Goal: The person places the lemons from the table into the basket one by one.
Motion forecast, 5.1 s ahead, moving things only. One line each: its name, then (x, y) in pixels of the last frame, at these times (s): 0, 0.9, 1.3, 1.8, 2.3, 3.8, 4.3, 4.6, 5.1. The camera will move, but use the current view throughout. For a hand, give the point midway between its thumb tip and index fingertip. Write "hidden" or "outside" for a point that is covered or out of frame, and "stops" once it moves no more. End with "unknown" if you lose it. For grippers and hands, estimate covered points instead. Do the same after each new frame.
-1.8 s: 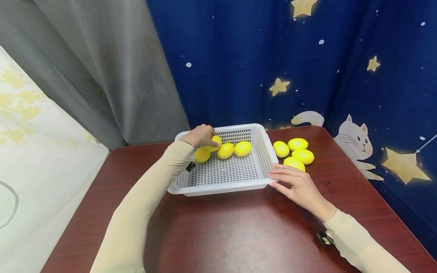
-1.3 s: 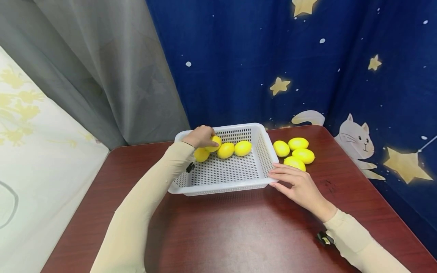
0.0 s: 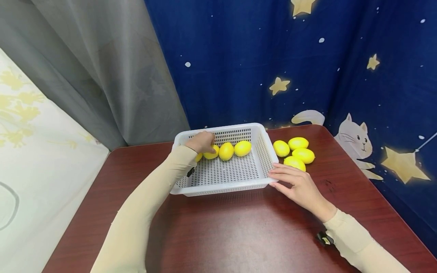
left hand: (210, 150) (212, 142) (213, 138) (211, 136) (197, 133) (169, 180) (170, 186) (170, 191) (170, 192)

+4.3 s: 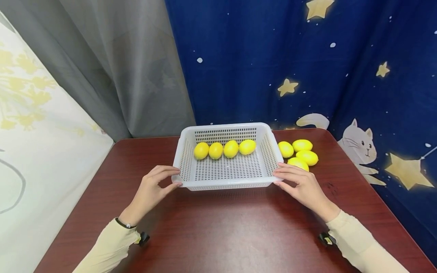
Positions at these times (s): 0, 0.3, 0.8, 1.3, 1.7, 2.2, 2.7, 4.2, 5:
right hand: (271, 180) (271, 181) (271, 180) (279, 173) (291, 160) (290, 165) stops

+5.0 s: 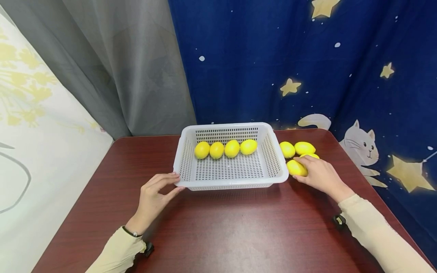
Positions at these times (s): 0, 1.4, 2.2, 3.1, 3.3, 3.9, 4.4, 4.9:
yellow lemon: (297, 168) (300, 147) (290, 139) (281, 138) (278, 137) (272, 137) (268, 137) (266, 137)
right hand: (291, 168) (295, 146) (287, 138) (277, 137) (274, 137) (268, 137) (263, 137) (261, 138)

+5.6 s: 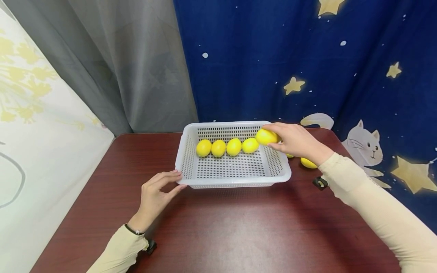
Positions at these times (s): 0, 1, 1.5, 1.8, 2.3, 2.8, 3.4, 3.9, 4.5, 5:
yellow lemon: (266, 136) (264, 137) (259, 137) (256, 138) (249, 138) (243, 137) (233, 138) (225, 139) (217, 140) (210, 142)
right hand: (262, 138) (259, 137) (254, 137) (250, 138) (243, 139) (236, 138) (226, 138) (218, 140) (210, 141) (204, 143)

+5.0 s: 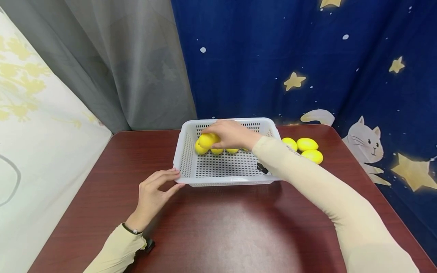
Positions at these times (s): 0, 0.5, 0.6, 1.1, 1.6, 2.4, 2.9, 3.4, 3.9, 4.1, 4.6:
yellow lemon: (209, 140) (203, 145) (203, 146) (202, 149) (202, 149) (200, 148) (201, 150) (200, 154) (201, 155) stops
right hand: (202, 141) (198, 145) (197, 146) (196, 150) (196, 150) (194, 148) (195, 150) (195, 153) stops

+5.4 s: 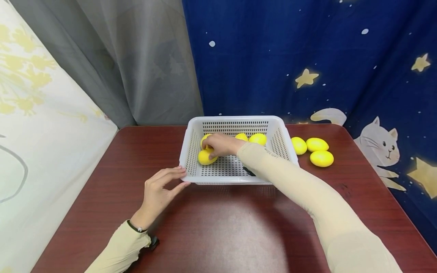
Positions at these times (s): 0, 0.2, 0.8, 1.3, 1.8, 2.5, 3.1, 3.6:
right hand: (201, 154) (201, 154) (203, 152) (206, 145) (209, 143) (221, 138) (235, 131) (244, 123)

